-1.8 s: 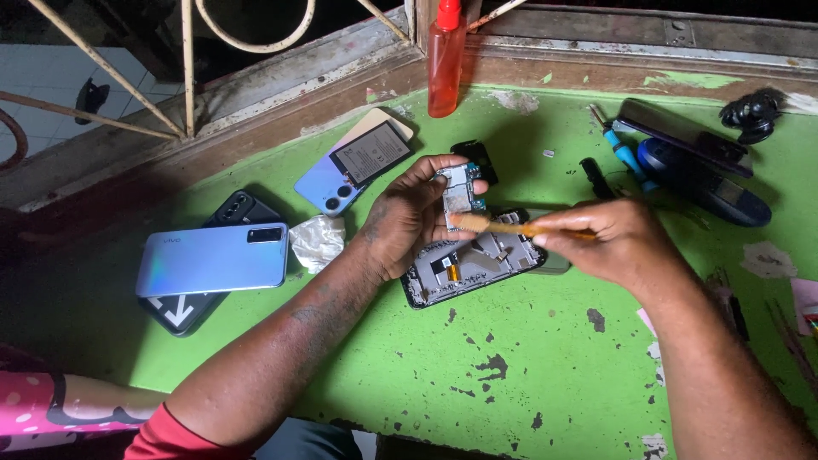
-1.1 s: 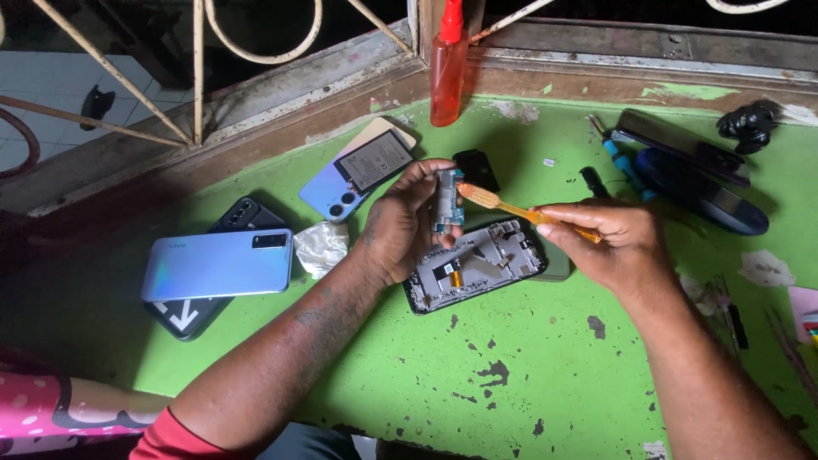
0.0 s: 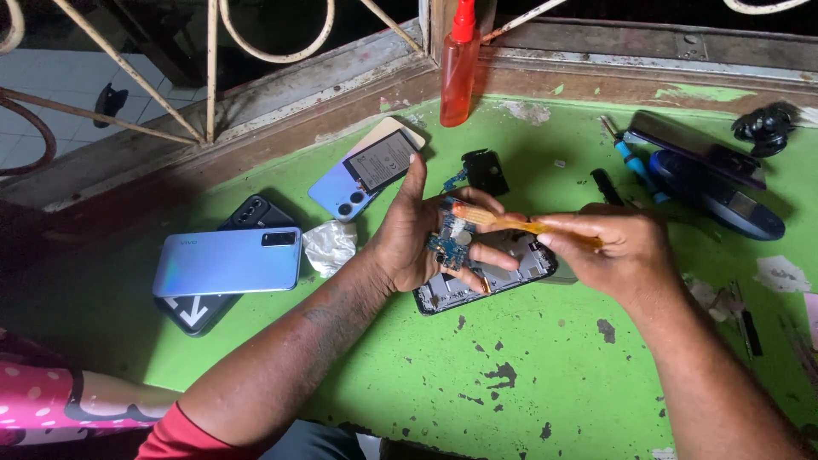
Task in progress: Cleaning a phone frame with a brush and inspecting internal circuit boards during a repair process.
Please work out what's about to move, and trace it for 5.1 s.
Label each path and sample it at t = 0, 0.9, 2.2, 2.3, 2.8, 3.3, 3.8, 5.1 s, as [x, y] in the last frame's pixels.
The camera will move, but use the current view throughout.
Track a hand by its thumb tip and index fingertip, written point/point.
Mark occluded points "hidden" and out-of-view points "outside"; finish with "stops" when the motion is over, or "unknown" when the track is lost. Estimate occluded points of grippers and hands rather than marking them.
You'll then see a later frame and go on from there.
orange toothbrush: [525, 226] [509, 262] [508, 243] [511, 242] [529, 226] [529, 222] [520, 232] [526, 237]
left hand: [417, 157]/[499, 210] [430, 162]/[518, 204] [430, 161]/[519, 198] [426, 159]/[518, 196] [428, 157]/[516, 198] [427, 156]/[516, 196] [429, 159]/[516, 194] [439, 165]/[524, 197]
right hand: [547, 247]/[545, 222] [531, 269]/[517, 254] [529, 258]/[526, 241] [534, 257]/[531, 239] [545, 239]/[546, 221] [545, 236]/[543, 219] [538, 246]/[538, 229] [547, 249]/[546, 232]

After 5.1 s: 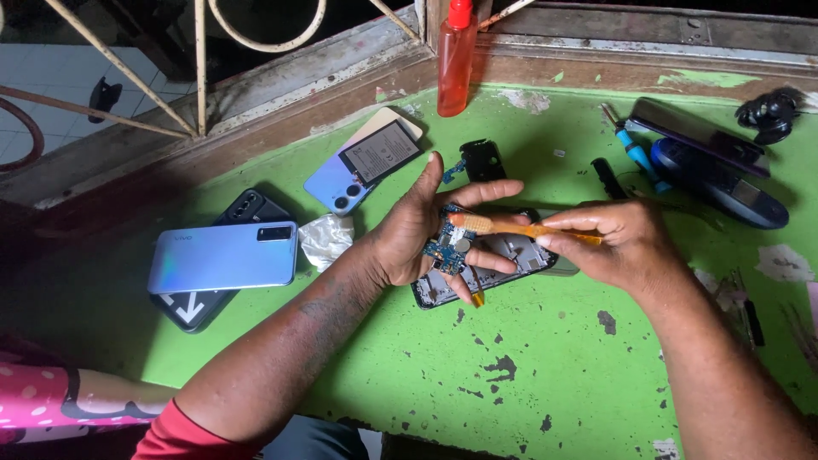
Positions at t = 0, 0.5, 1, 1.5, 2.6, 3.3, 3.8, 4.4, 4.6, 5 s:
orange toothbrush: [524, 230] [523, 232] [523, 237] [517, 247] [561, 187] stops
blue phone circuit board: [452, 240] [450, 240] [448, 236] [451, 233] [420, 193] [466, 215] [501, 194] [509, 201] stops
left hand: [434, 157]/[521, 189] [432, 160]/[518, 190] [429, 154]/[513, 182] [430, 153]/[511, 176] [365, 131]/[443, 141] [422, 161]/[486, 149] [462, 174]/[494, 176] [493, 204]/[485, 193] stops
right hand: [545, 241]/[544, 224] [543, 247]/[540, 227] [543, 250]/[542, 230] [539, 258]/[533, 241] [574, 195]/[575, 171] [485, 246]/[487, 218] [533, 220]/[531, 212] [533, 217]/[530, 215] [522, 224]/[524, 227] [530, 222]/[537, 235]

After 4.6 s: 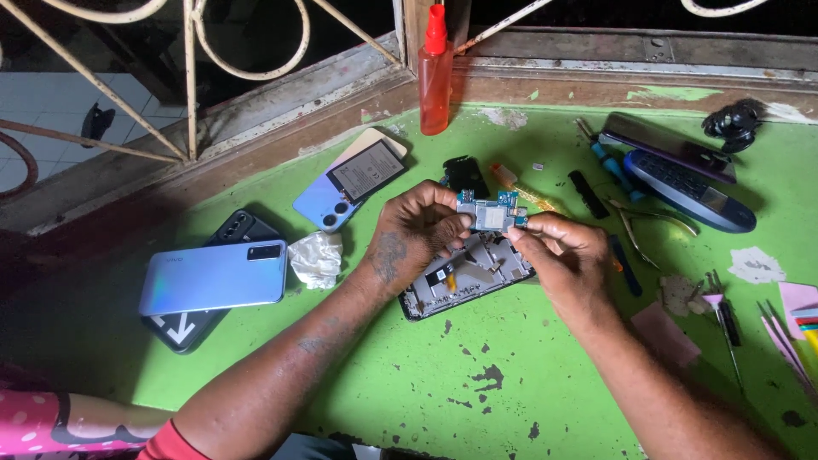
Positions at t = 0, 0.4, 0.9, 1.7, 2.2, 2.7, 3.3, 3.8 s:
blue phone circuit board: [491, 212] [494, 216] [497, 218] [498, 217] [508, 237] [506, 228] [494, 243] [501, 238]
left hand: [473, 221]/[464, 210] [473, 218]/[466, 206] [473, 221]/[466, 216] [475, 221]/[473, 210] [497, 256]/[496, 242] [492, 256]/[491, 242] [501, 248]/[495, 236] [483, 239]/[484, 226]
right hand: [503, 236]/[506, 238] [510, 233]/[517, 246] [515, 237]/[521, 249] [512, 239]/[518, 245] [531, 232]/[531, 232] [506, 242]/[507, 251] [510, 251]/[508, 256] [518, 252]/[510, 254]

